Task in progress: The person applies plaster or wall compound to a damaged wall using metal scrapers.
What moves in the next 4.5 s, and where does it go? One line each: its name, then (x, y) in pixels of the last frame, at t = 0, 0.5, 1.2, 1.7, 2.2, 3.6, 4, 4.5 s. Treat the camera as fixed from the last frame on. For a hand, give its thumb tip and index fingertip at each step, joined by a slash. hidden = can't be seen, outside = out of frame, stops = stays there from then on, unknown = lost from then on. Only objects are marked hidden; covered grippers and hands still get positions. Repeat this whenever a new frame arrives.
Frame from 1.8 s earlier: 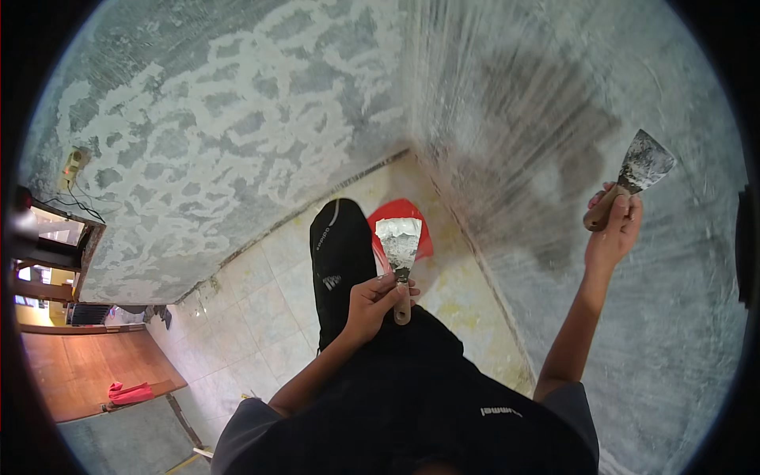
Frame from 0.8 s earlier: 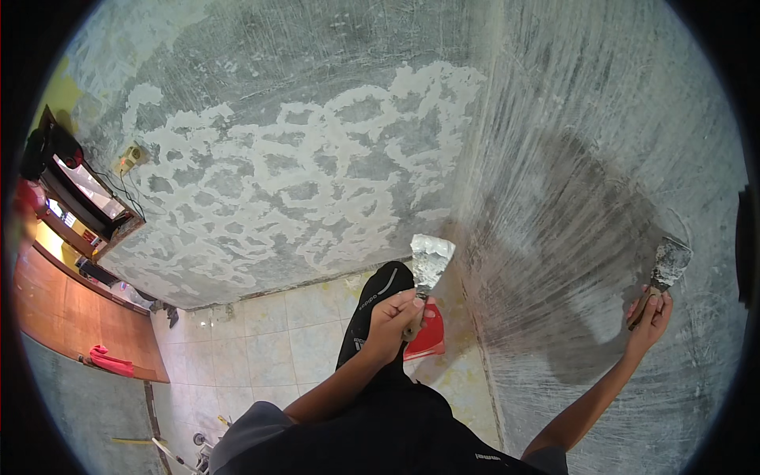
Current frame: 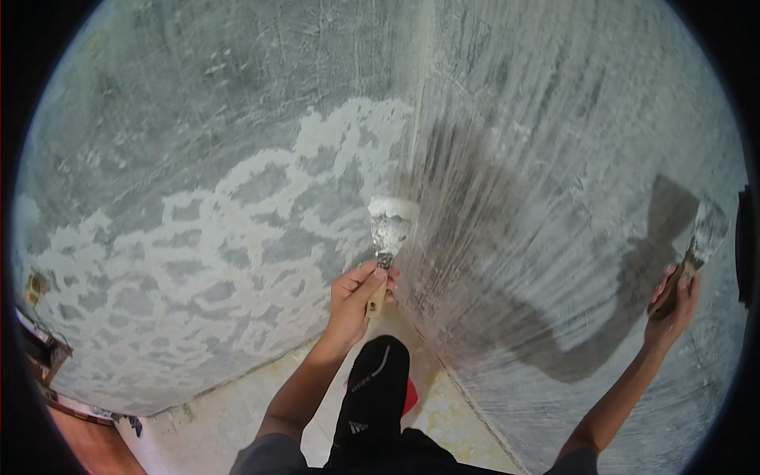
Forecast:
wood-handled scraper heavily coated in white plaster: (386, 249) (447, 22) outside outside hidden hidden hidden hidden
wood-handled scraper with gray metal blade: (695, 255) (671, 82) (651, 22) hidden hidden hidden hidden hidden
left hand: (380, 271)/(391, 266) (432, 25)/(448, 34) outside outside unknown
right hand: (683, 277)/(682, 263) (685, 88)/(679, 81) (666, 35)/(663, 30) unknown

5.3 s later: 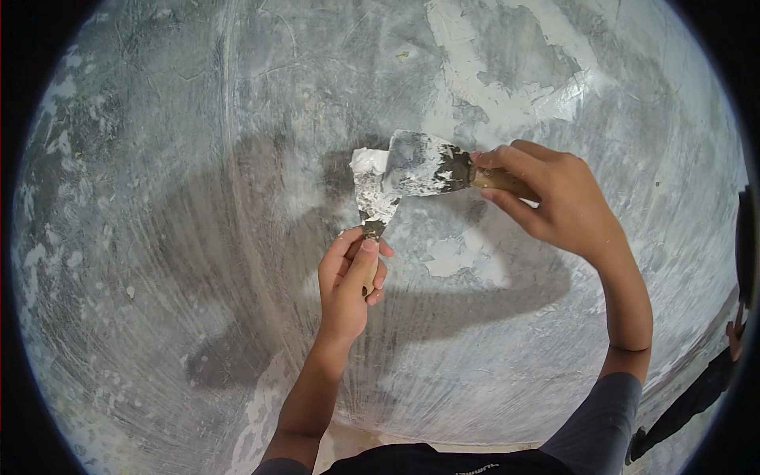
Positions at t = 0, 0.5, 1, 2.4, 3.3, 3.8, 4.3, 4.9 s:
wood-handled scraper heavily coated in white plaster: (374, 217) (405, 191) (424, 230) (396, 242) (403, 176) (400, 139) (411, 152) (394, 169)
wood-handled scraper with gray metal blade: (457, 170) (501, 21) (502, 56) (530, 57) (477, 125) (491, 20) (479, 20) (495, 28)
left hand: (369, 241)/(377, 236) (405, 215)/(413, 213) (423, 253)/(428, 250) (398, 264)/(402, 256) (398, 202)/(405, 199) (392, 158)/(404, 165) (403, 169)/(412, 174) (392, 188)/(400, 189)
right hand: (497, 192)/(495, 165) (510, 53)/(528, 38) (507, 88)/(521, 80) (537, 78)/(554, 76) (517, 154)/(525, 132) (508, 45)/(522, 35) (501, 47)/(512, 36) (530, 51)/(536, 38)

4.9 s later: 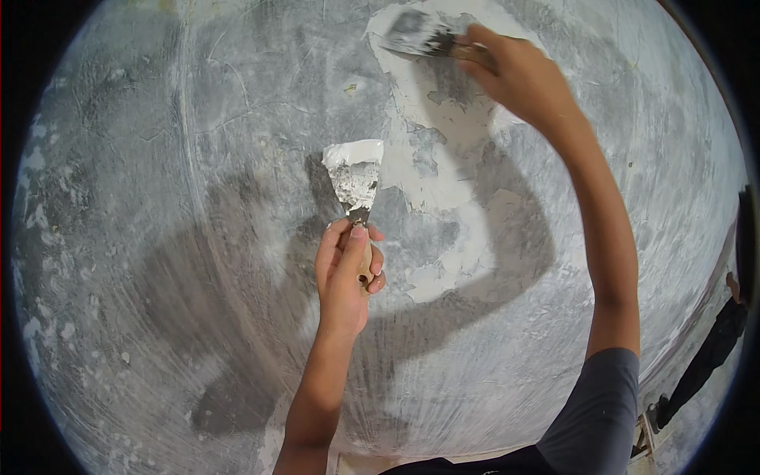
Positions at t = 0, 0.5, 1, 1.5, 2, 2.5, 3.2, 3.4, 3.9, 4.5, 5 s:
wood-handled scraper heavily coated in white plaster: (359, 208) (373, 209) (359, 205) (353, 189) (358, 181) (364, 167) (388, 176) (398, 175) (388, 181) (382, 176) (387, 169)
wood-handled scraper with gray metal blade: (441, 43) (425, 38) (457, 42) (483, 17) (495, 67) (455, 104) (469, 54) (444, 26) (437, 31) (410, 120) (454, 27)
left hand: (359, 228)/(368, 226) (369, 231)/(378, 226) (358, 225)/(369, 225) (350, 209)/(360, 212) (357, 198)/(365, 200) (367, 184)/(366, 180) (390, 194)/(392, 191) (397, 194)/(399, 191) (385, 199)/(387, 194) (382, 192)/(385, 190) (389, 185)/(389, 181)
right hand: (479, 60)/(484, 44) (457, 52)/(455, 33) (501, 55)/(502, 40) (521, 31)/(520, 15) (516, 90)/(523, 77) (492, 121)/(498, 104) (477, 72)/(495, 66) (472, 49)/(483, 50) (461, 59)/(477, 52) (453, 137)/(465, 123) (474, 52)/(486, 40)

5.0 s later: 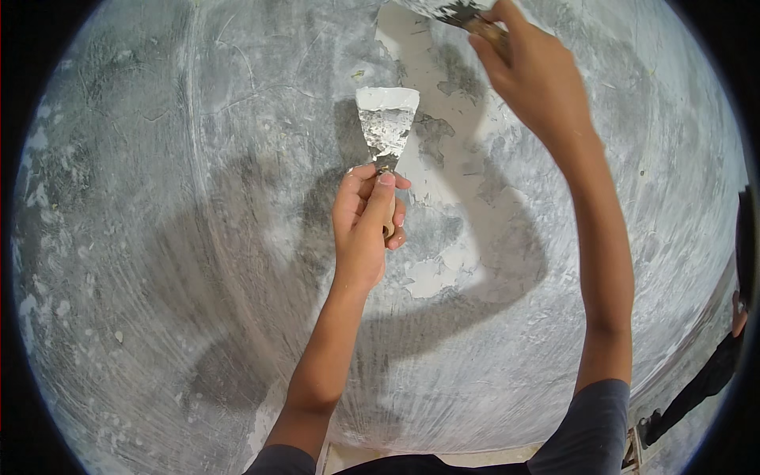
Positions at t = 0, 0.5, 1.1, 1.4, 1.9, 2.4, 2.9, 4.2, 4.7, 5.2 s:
wood-handled scraper heavily coated in white plaster: (386, 158) (382, 169) (377, 181) (385, 185) (387, 180) (359, 154) (387, 159) (421, 191) (435, 206) (409, 216)
wood-handled scraper with gray metal blade: (461, 14) (455, 15) (482, 43) (463, 24) (511, 44) (500, 67) (485, 16) (472, 27) (475, 42) (456, 34)
right hand: (481, 40)/(495, 30) (471, 44)/(488, 37) (501, 61)/(513, 48) (488, 43)/(502, 36) (520, 61)/(534, 49) (525, 92)/(535, 81) (500, 47)/(513, 40) (496, 45)/(507, 37) (488, 53)/(504, 44) (491, 42)/(501, 32)

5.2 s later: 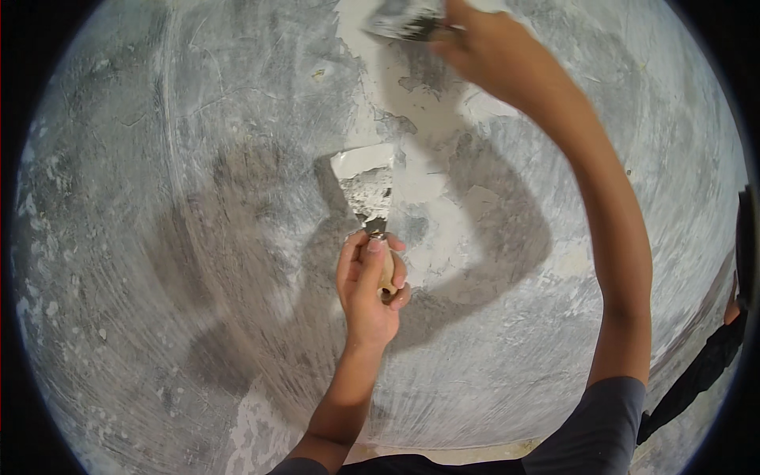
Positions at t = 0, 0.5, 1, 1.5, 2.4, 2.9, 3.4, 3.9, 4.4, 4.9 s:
wood-handled scraper heavily coated in white plaster: (374, 217) (403, 207) (396, 211) (394, 221) (395, 230) (393, 232) (382, 232) (376, 239) (356, 244) (376, 241)
wood-handled scraper with gray metal blade: (422, 27) outside outside outside (456, 21) (448, 19) (446, 11) (451, 6) (481, 28) (414, 9)
left hand: (373, 239)/(381, 231) (399, 230)/(407, 228) (389, 234)/(395, 227) (393, 243)/(398, 237) (394, 249)/(398, 243) (391, 253)/(397, 245) (380, 255)/(388, 246) (370, 261)/(379, 253) (351, 267)/(359, 259) (370, 264)/(377, 255)
right hand: (459, 34)/(473, 22) outside outside outside (474, 40)/(488, 33) (462, 37)/(478, 28) (463, 29)/(483, 21) (468, 22)/(488, 17) (493, 46)/(509, 40) (440, 25)/(455, 15)

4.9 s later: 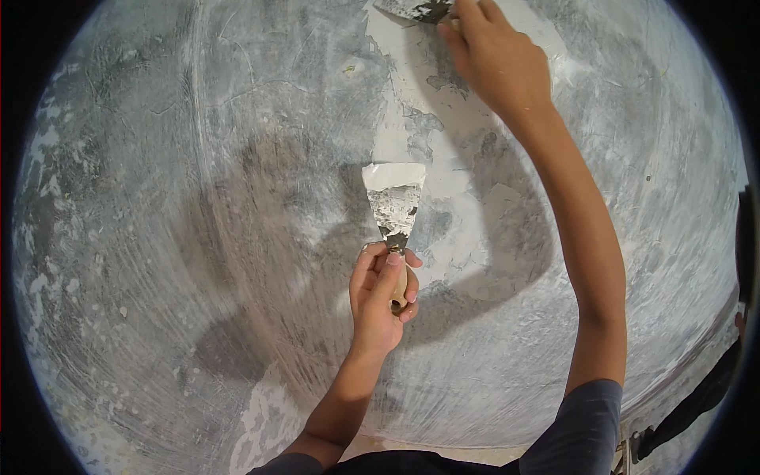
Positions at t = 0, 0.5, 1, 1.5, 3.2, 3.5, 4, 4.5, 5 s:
wood-handled scraper heavily coated in white plaster: (395, 233) (380, 241) (367, 310) (375, 335) (351, 322) (339, 332) (316, 327) (337, 325) (338, 329)
wood-handled scraper with gray metal blade: (433, 11) (480, 56) (453, 295) (423, 307) (428, 302) (399, 290) (458, 88) (440, 45) (463, 42)
left hand: (389, 254)/(396, 246) (378, 264)/(381, 256) (362, 330)/(361, 319) (366, 356)/(365, 342) (348, 343)/(347, 336) (342, 352)/(335, 343) (318, 345)/(313, 339) (338, 343)/(335, 337) (337, 346)/(334, 341)
right hand: (459, 27)/(473, 17) (491, 83)/(511, 76) (453, 325)/(450, 304) (431, 324)/(417, 332) (437, 330)/(440, 309) (421, 310)/(421, 284) (481, 130)/(488, 100) (454, 71)/(470, 56) (484, 63)/(491, 45)

